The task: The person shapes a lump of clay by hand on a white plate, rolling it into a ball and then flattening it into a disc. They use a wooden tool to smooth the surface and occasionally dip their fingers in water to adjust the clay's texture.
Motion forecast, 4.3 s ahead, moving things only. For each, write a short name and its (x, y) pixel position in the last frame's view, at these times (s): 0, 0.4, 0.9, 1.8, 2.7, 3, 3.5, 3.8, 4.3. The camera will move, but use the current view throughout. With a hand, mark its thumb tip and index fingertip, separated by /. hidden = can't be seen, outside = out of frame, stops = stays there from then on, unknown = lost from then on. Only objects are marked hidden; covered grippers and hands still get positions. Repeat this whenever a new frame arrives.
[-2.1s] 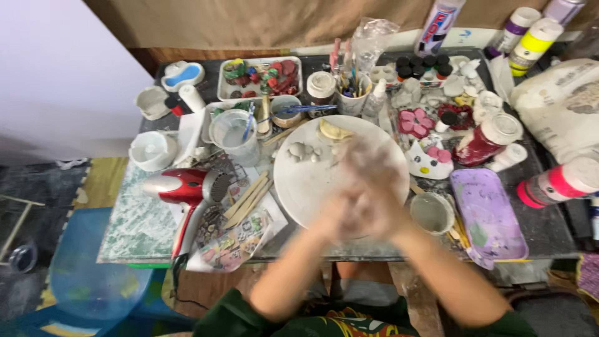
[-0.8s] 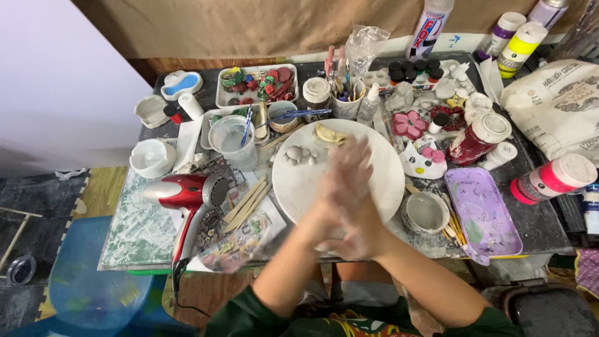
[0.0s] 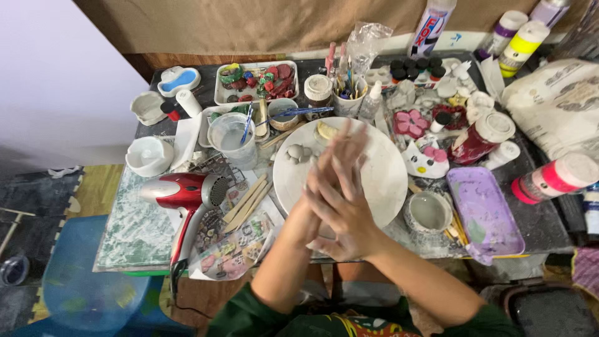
grey clay ball: hidden (361, 188) (365, 206) (351, 190) (354, 187) (355, 187) (363, 192) (368, 196) (360, 201)
left hand: (337, 207)/(339, 155) (329, 166)/(357, 152) (354, 167)/(370, 157) (319, 194)/(353, 146) (329, 179)/(338, 153) (339, 172)/(345, 160) (341, 185)/(351, 161) (322, 165)/(355, 152) (345, 173)/(360, 160)
right hand: (318, 233)/(314, 177) (338, 173)/(349, 132) (358, 180)/(393, 129) (322, 212)/(342, 146) (315, 221)/(321, 163) (319, 208)/(316, 164) (340, 190)/(341, 142) (350, 191)/(373, 147) (347, 186)/(359, 133)

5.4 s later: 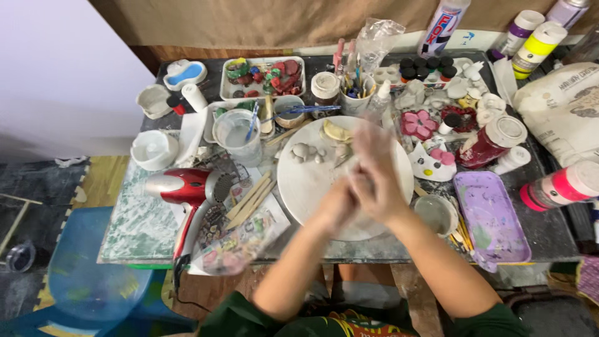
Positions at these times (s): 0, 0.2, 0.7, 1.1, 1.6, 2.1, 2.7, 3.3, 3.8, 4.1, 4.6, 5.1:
grey clay ball: (349, 193) (347, 192) (353, 195) (358, 197) hidden hidden hidden hidden (374, 199) (369, 203) (360, 218) (368, 217)
left hand: (349, 171)/(363, 162) (344, 169)/(359, 153) (319, 150)/(334, 125) (346, 178)/(355, 162) (347, 166)/(372, 154) (347, 180)/(368, 154) (339, 186)/(353, 163) (345, 171)/(370, 159) (358, 180)/(374, 172) (354, 177)/(378, 171) (319, 158)/(358, 145) (355, 200)/(369, 176)
right hand: (343, 177)/(358, 132) (339, 197)/(340, 144) (370, 176)/(379, 124) (338, 209)/(346, 138) (336, 188)/(346, 137) (330, 236)/(324, 179) (332, 231)/(339, 174) (325, 233)/(316, 202) (356, 209)/(374, 153) (360, 205)/(373, 154) (344, 213)/(352, 180) (356, 209)/(356, 157)

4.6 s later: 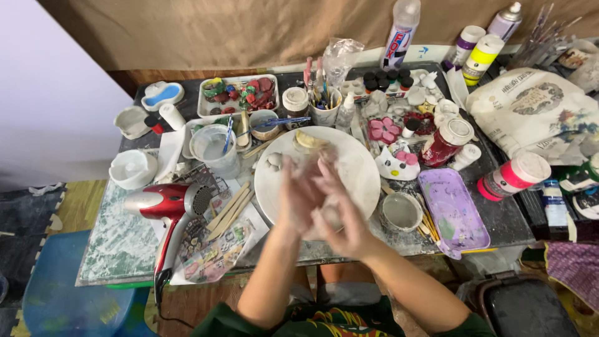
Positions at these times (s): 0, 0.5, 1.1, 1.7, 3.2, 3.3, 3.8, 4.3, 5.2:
grey clay ball: (330, 217) (337, 216) (324, 211) (311, 207) hidden hidden hidden hidden hidden
left hand: (289, 164)/(325, 151) (326, 201)/(338, 179) (324, 185)/(345, 180) (300, 188)/(321, 170) (322, 188)/(338, 177) (333, 194)/(342, 180) (330, 200)/(342, 186) (316, 176)/(338, 159) (302, 170)/(332, 153)
right hand: (315, 214)/(318, 182) (321, 207)/(319, 160) (321, 214)/(321, 156) (298, 227)/(293, 176) (323, 224)/(316, 178) (337, 214)/(331, 167) (331, 207)/(318, 168) (320, 223)/(319, 171) (333, 201)/(333, 165)

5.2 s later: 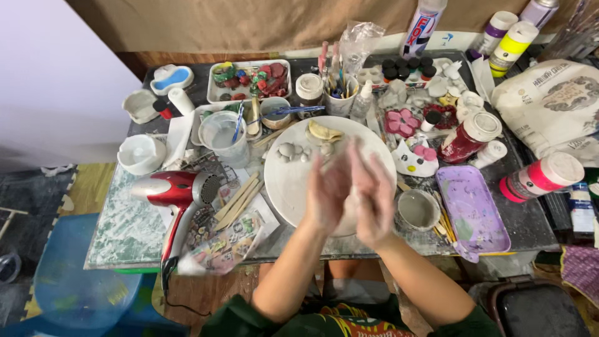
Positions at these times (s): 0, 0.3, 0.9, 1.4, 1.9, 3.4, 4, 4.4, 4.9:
grey clay ball: hidden (339, 209) (348, 205) (356, 203) (350, 203) hidden hidden hidden (360, 195)
left hand: (317, 162)/(349, 146) (329, 164)/(352, 149) (323, 164)/(341, 145) (341, 172)/(355, 163) (337, 172)/(355, 162) (327, 159)/(353, 151) (343, 166)/(364, 159) (325, 158)/(352, 149) (349, 171)/(363, 163)
right hand: (349, 197)/(350, 160) (341, 219)/(338, 168) (324, 226)/(311, 193) (352, 186)/(364, 130) (340, 196)/(327, 151) (319, 234)/(310, 187) (331, 235)/(322, 177) (330, 235)/(317, 175) (355, 195)/(355, 143)

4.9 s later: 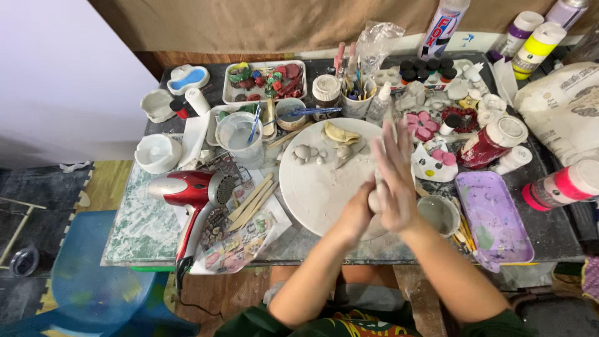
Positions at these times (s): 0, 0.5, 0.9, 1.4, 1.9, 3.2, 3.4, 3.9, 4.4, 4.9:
grey clay ball: (376, 200) (361, 206) (348, 210) (352, 213) (362, 213) (357, 205) (356, 204) stops
left hand: (365, 175)/(379, 167) (328, 162)/(361, 148) (335, 177)/(364, 167) (321, 178)/(354, 158) (344, 176)/(358, 164) (336, 171)/(367, 160) (321, 168)/(358, 156) (331, 160)/(362, 155) (341, 178)/(365, 164) (334, 173)/(357, 149)
right hand: (372, 200)/(373, 147) (332, 223)/(324, 182) (332, 193)/(326, 169) (337, 198)/(333, 173) (373, 213)/(367, 154) (326, 237)/(321, 190) (333, 216)/(340, 165) (327, 243)/(326, 178) (338, 223)/(330, 164) (429, 175)/(401, 115)

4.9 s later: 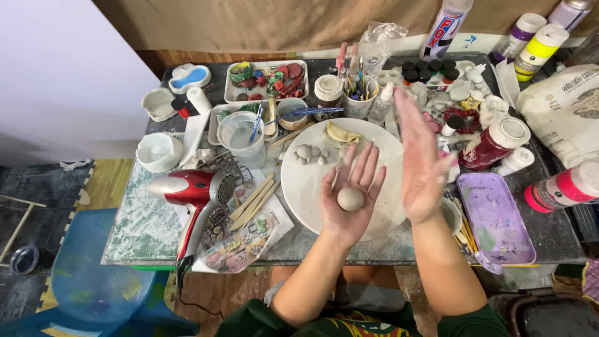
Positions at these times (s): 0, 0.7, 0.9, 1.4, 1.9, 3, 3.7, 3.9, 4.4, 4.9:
grey clay ball: (351, 198) (341, 202) (341, 203) (339, 206) (337, 209) (364, 218) (356, 206) (360, 200) (356, 203) (355, 210)
left hand: (332, 170)/(355, 145) (319, 172)/(338, 156) (316, 169)/(343, 149) (362, 206)/(375, 176) (319, 167)/(355, 155) (330, 201)/(349, 145) (340, 178)/(365, 165) (345, 175)/(366, 154) (326, 179)/(346, 148) (334, 202)/(353, 155)
right hand: (427, 170)/(398, 110) (331, 210)/(330, 155) (320, 226)/(308, 183) (338, 206)/(333, 168) (342, 228)/(347, 166) (398, 181)/(363, 145) (357, 186)/(353, 136) (412, 166)/(395, 111) (373, 184)/(359, 142) (378, 175)/(338, 165)

